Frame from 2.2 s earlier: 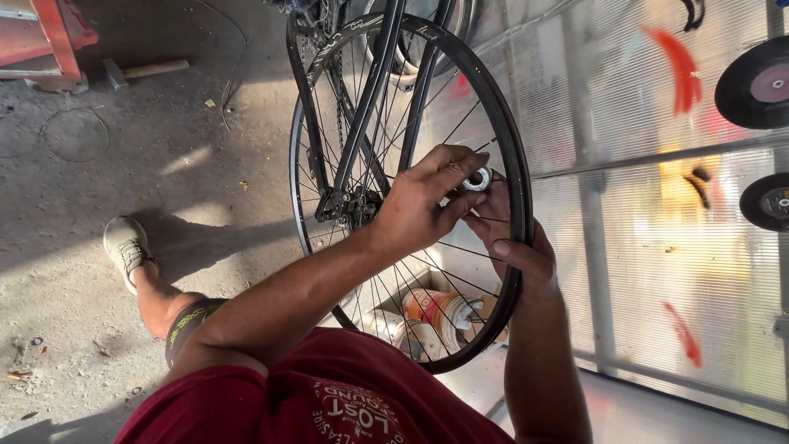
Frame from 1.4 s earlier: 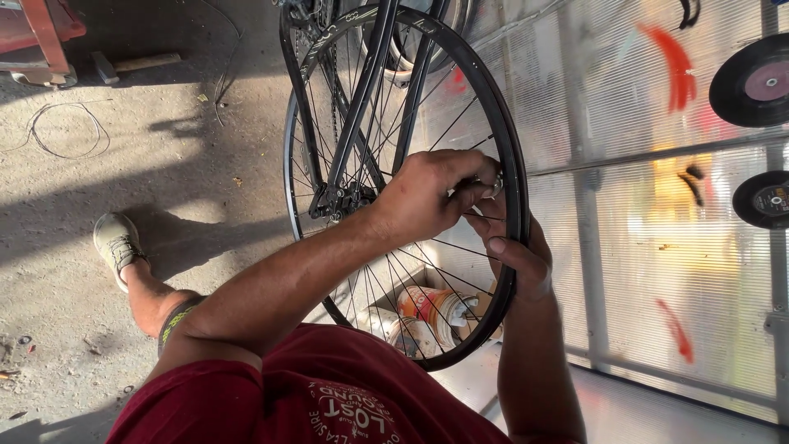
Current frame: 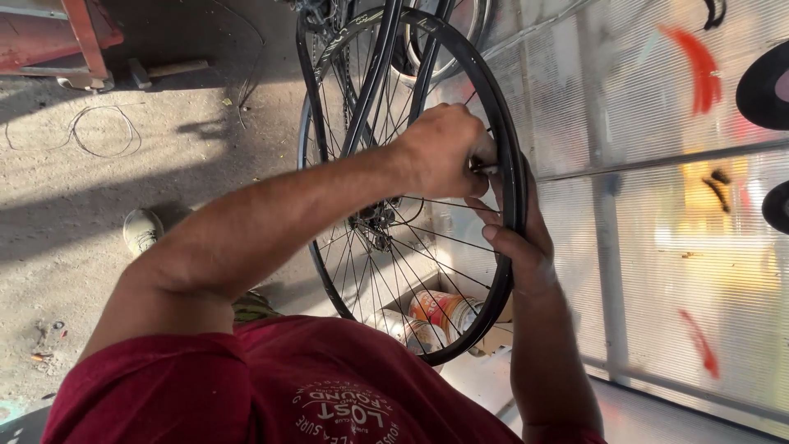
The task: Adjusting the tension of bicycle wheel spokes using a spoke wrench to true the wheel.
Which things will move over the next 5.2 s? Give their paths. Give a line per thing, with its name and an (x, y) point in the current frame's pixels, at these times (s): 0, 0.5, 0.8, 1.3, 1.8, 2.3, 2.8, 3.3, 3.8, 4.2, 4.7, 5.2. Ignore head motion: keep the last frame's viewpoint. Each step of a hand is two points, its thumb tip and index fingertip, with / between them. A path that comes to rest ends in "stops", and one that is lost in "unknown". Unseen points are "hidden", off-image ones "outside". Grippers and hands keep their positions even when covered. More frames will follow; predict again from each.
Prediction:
round silver spoke wrench: (481, 164) (488, 170) (490, 171) (469, 192) (486, 197) (486, 191) (486, 194) (448, 152) (456, 110) (459, 113) (462, 112) (467, 119)
left hand: (483, 187)/(481, 174) (487, 173)/(492, 162) (487, 170)/(496, 155) (483, 214)/(475, 186) (491, 219)/(487, 192) (486, 212)/(485, 198) (491, 220)/(497, 200) (468, 175)/(456, 151) (475, 131)/(458, 98) (476, 134)/(456, 107) (474, 136)/(459, 114) (458, 127)/(460, 123)
right hand: (481, 228)/(511, 149) (488, 232)/(506, 164) (485, 226)/(504, 168) (482, 253)/(481, 212) (483, 236)/(488, 208) (482, 240)/(506, 176) (483, 252)/(499, 197) (470, 284)/(486, 224) (464, 301)/(478, 247) (459, 304)/(475, 254) (459, 305)/(474, 257) (457, 313)/(470, 266)

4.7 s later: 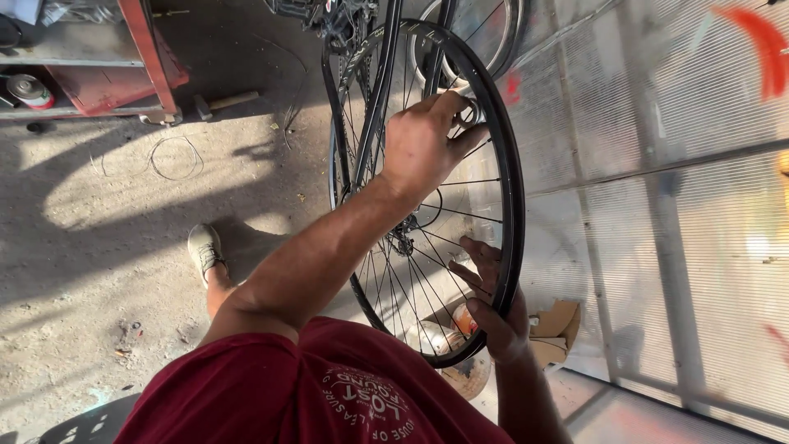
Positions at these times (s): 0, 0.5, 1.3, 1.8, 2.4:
round silver spoke wrench: (467, 113) (472, 119) outside outside outside
black tireless rear bicycle wheel: (425, 195) (426, 203) (433, 220) (407, 256) (393, 217)
left hand: (482, 135)/(465, 115) (464, 128)/(465, 123) outside outside outside
right hand: (470, 302)/(484, 253) (469, 309)/(479, 262) (420, 297)/(409, 292) (402, 416)/(388, 392) (401, 305)/(395, 279)

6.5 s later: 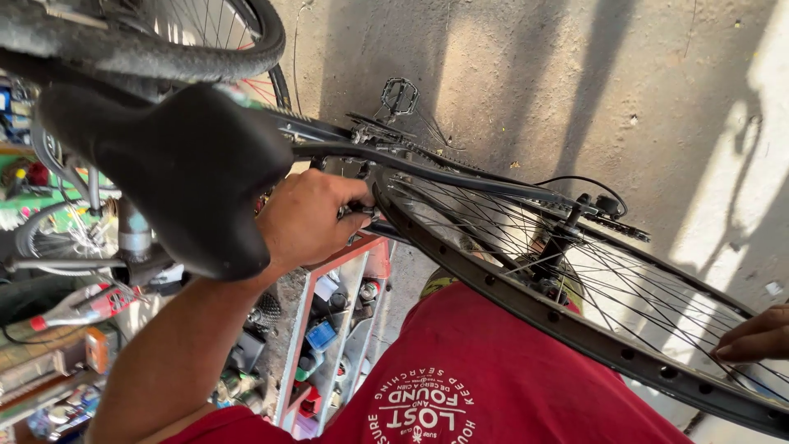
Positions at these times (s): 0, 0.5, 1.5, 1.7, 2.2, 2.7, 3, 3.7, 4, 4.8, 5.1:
round silver spoke wrench: (357, 207) (373, 204) (362, 200) (361, 199) (364, 201) (356, 201) (355, 201) (356, 200) (369, 189) (372, 189) (362, 214)
black tireless rear bicycle wheel: (570, 269) (570, 259) (605, 284) (595, 272) (574, 262) (578, 264) (580, 265) (582, 264) (580, 260) (568, 268) (576, 260)
left hand: (368, 219)/(371, 206) (374, 211)/(374, 197) (368, 208)/(371, 190) (369, 208)/(372, 194) (371, 210)/(369, 191) (371, 214)/(371, 199) (371, 213)/(371, 201) (370, 211)/(375, 196) (378, 205)/(381, 195) (368, 201)/(374, 196) (365, 229)/(369, 206)
right hand: (757, 376)/(717, 354) (714, 403)/(642, 311) (534, 308)/(497, 260) (652, 312)/(596, 292) (786, 271)/(751, 255) (788, 296)/(742, 284) outside/(738, 282) (777, 368)/(711, 343) (765, 282)/(720, 262) (484, 196)/(466, 204) (747, 351)/(717, 330)

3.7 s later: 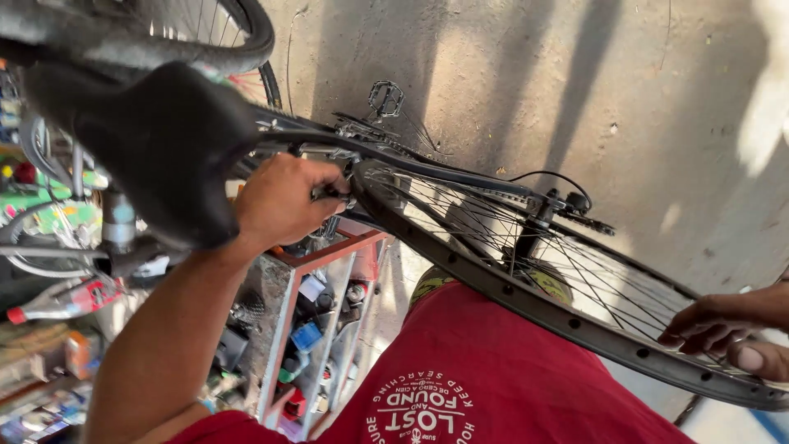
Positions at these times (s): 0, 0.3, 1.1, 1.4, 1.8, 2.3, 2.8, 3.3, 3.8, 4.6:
round silver spoke wrench: (330, 192) (345, 182) (346, 182) (336, 205) (319, 270) (358, 278) (427, 292) (511, 309) (540, 274) (551, 263)
black tireless rear bicycle wheel: (549, 259) (545, 254) (528, 258) (540, 254) (532, 259) (520, 240) (461, 282) (503, 300) (520, 289) (519, 279)
left hand: (344, 203)/(349, 190) (353, 199)/(356, 189) (343, 193)/(348, 189) (337, 219)/(343, 198) (330, 275)/(328, 258) (282, 321)/(286, 323) (399, 307)/(397, 310) (530, 318)/(513, 308) (572, 279)/(543, 279) (589, 265)/(533, 266)
right hand: (718, 353)/(666, 334) (706, 272)/(670, 255) (452, 190)/(435, 197) (687, 336)/(663, 317) (492, 202)/(479, 191) (524, 200)/(502, 167) (502, 282)/(461, 229) (581, 318)/(530, 265) (606, 298)/(550, 250) (610, 290)/(563, 245)

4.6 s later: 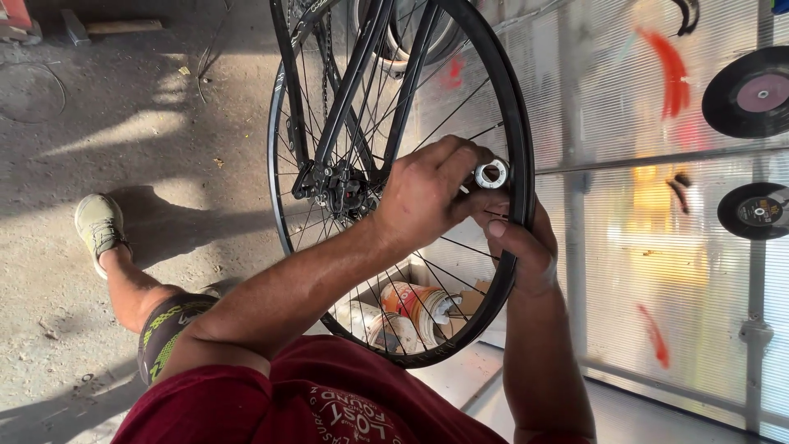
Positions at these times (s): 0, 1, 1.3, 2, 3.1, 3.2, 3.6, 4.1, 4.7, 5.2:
round silver spoke wrench: (491, 173) (504, 172) (477, 121) (487, 180) (502, 182) (505, 182) (463, 143) (490, 187) (499, 184) (488, 171)
black tireless rear bicycle wheel: (397, 176) (404, 179) (399, 190) (395, 178) (414, 182) (414, 185) (406, 178) (401, 182) (402, 182) (410, 195)
left hand: (501, 194)/(488, 161) (502, 164)/(516, 142) (471, 131)/(474, 118) (491, 203)/(484, 168) (504, 175)/(509, 157) (510, 171)/(521, 161) (475, 170)/(469, 154) (499, 208)/(495, 180) (490, 212)/(494, 185) (489, 195)/(503, 178)
right hand: (486, 219)/(482, 178) (500, 219)/(513, 176) (511, 284)/(500, 191) (487, 258)/(493, 181) (494, 236)/(514, 186) (498, 236)/(517, 180) (476, 302)/(480, 221) (486, 253)/(486, 177) (484, 250)/(495, 194) (487, 252)/(521, 180)

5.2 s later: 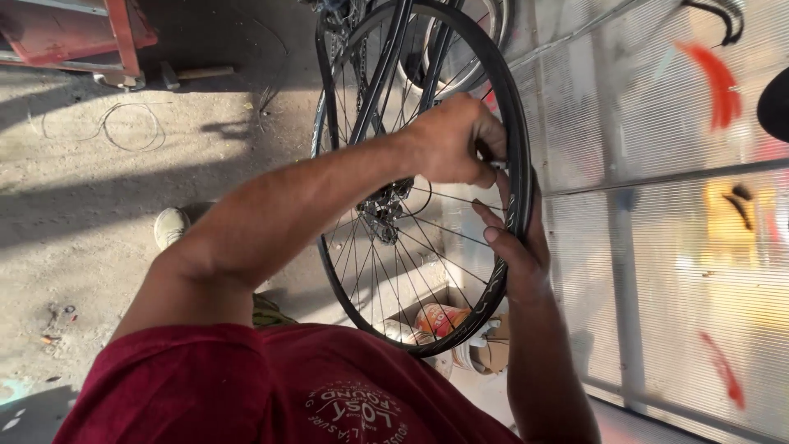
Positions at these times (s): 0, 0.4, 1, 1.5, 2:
round silver spoke wrench: (492, 159) (500, 147) (487, 202) (481, 200) (476, 198)
left hand: (494, 181)/(505, 165) (504, 163)/(499, 145) (493, 225)/(491, 194) (500, 202)/(498, 175) (474, 211)/(465, 203)
right hand: (487, 227)/(521, 165) (483, 270)/(479, 216) (484, 242)/(491, 209) unknown

